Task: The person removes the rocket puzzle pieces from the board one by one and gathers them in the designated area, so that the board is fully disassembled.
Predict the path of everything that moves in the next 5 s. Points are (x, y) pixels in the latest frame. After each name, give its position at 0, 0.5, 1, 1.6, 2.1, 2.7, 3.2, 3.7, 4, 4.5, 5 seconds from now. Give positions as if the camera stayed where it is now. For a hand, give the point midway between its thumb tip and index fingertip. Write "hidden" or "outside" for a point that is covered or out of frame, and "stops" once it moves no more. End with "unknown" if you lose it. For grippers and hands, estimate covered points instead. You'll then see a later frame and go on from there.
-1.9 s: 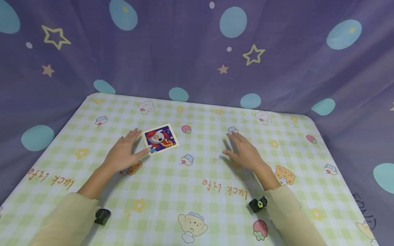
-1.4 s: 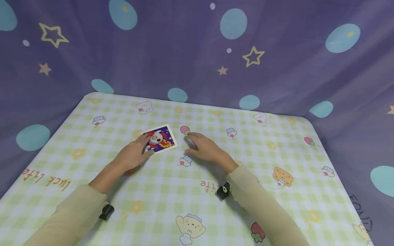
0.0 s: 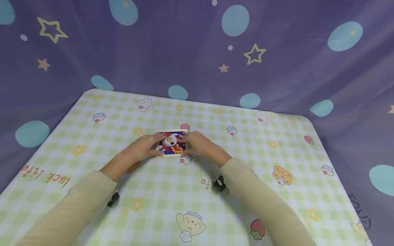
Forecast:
square wooden puzzle board: (172, 143) (186, 153) (194, 170) (195, 175) stops
dark blue corner puzzle piece: (164, 128) (164, 128) (164, 128) (164, 128) (164, 128) (164, 128) (164, 128) (164, 128) (164, 128) (164, 128) (204, 165)
left hand: (161, 144) (174, 155) (182, 172) (183, 178) (183, 179) (184, 178) (192, 179) stops
right hand: (174, 147) (188, 158) (196, 176) (197, 182) (198, 182) (199, 181) (201, 173) (200, 168) stops

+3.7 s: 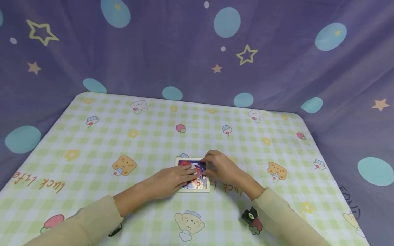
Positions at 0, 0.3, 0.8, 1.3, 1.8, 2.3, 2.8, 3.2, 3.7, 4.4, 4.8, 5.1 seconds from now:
dark blue corner puzzle piece: (201, 164) (201, 164) (201, 164) (200, 164) (201, 164) (201, 163) (202, 164) (201, 164) (209, 164) (244, 163) (252, 162) (251, 163)
right hand: (197, 167) (196, 165) (195, 166) (196, 166) (196, 164) (196, 162) (197, 161) (197, 162) (207, 160) (242, 158) (250, 157) (248, 157)

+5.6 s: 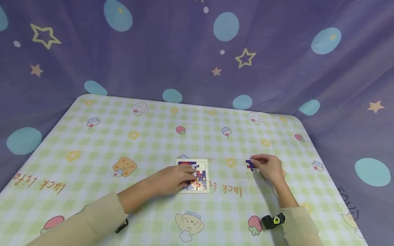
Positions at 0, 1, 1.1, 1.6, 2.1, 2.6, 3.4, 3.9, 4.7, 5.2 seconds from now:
blue, red and white puzzle piece: (193, 165) (193, 165) (193, 165) (193, 165) (192, 164) (192, 165) (196, 165) (210, 163) (230, 164) (233, 164)
right hand: (247, 158) (198, 160) (194, 162) (191, 162) (190, 161) (189, 163) (195, 162) (208, 161) (227, 160) (230, 161)

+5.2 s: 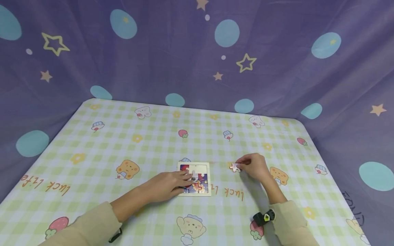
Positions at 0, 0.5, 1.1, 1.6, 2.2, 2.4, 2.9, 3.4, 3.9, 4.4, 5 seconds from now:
right hand: (232, 164) (232, 164) (234, 160) (219, 159) (193, 167) (187, 168) (181, 168) (180, 167) stops

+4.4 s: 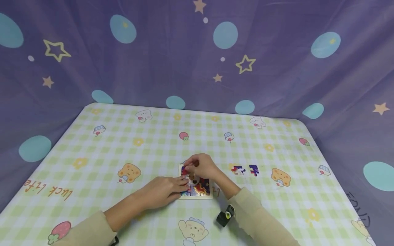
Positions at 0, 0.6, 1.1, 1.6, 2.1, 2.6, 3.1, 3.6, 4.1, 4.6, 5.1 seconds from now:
red and purple corner puzzle piece: (185, 170) (185, 170) (186, 169) (202, 167) (223, 166) (223, 168) (223, 168) hidden hidden hidden hidden
right hand: (180, 167) (180, 168) (182, 167) (197, 165) (218, 163) (218, 165) (219, 166) (215, 167) (204, 175) (200, 179) (200, 179)

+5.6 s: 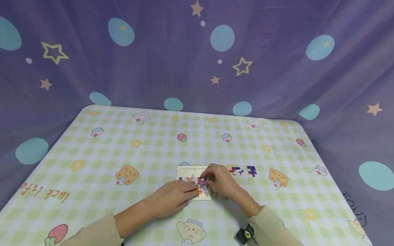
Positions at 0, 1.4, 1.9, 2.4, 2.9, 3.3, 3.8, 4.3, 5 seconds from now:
red and blue edge puzzle piece: (203, 180) (202, 181) (201, 179) (201, 181) (201, 180) (202, 178) (213, 176) (228, 178) (245, 183)
right hand: (198, 180) (197, 181) (196, 180) (196, 183) (196, 182) (197, 180) (207, 177) (223, 177) (240, 180)

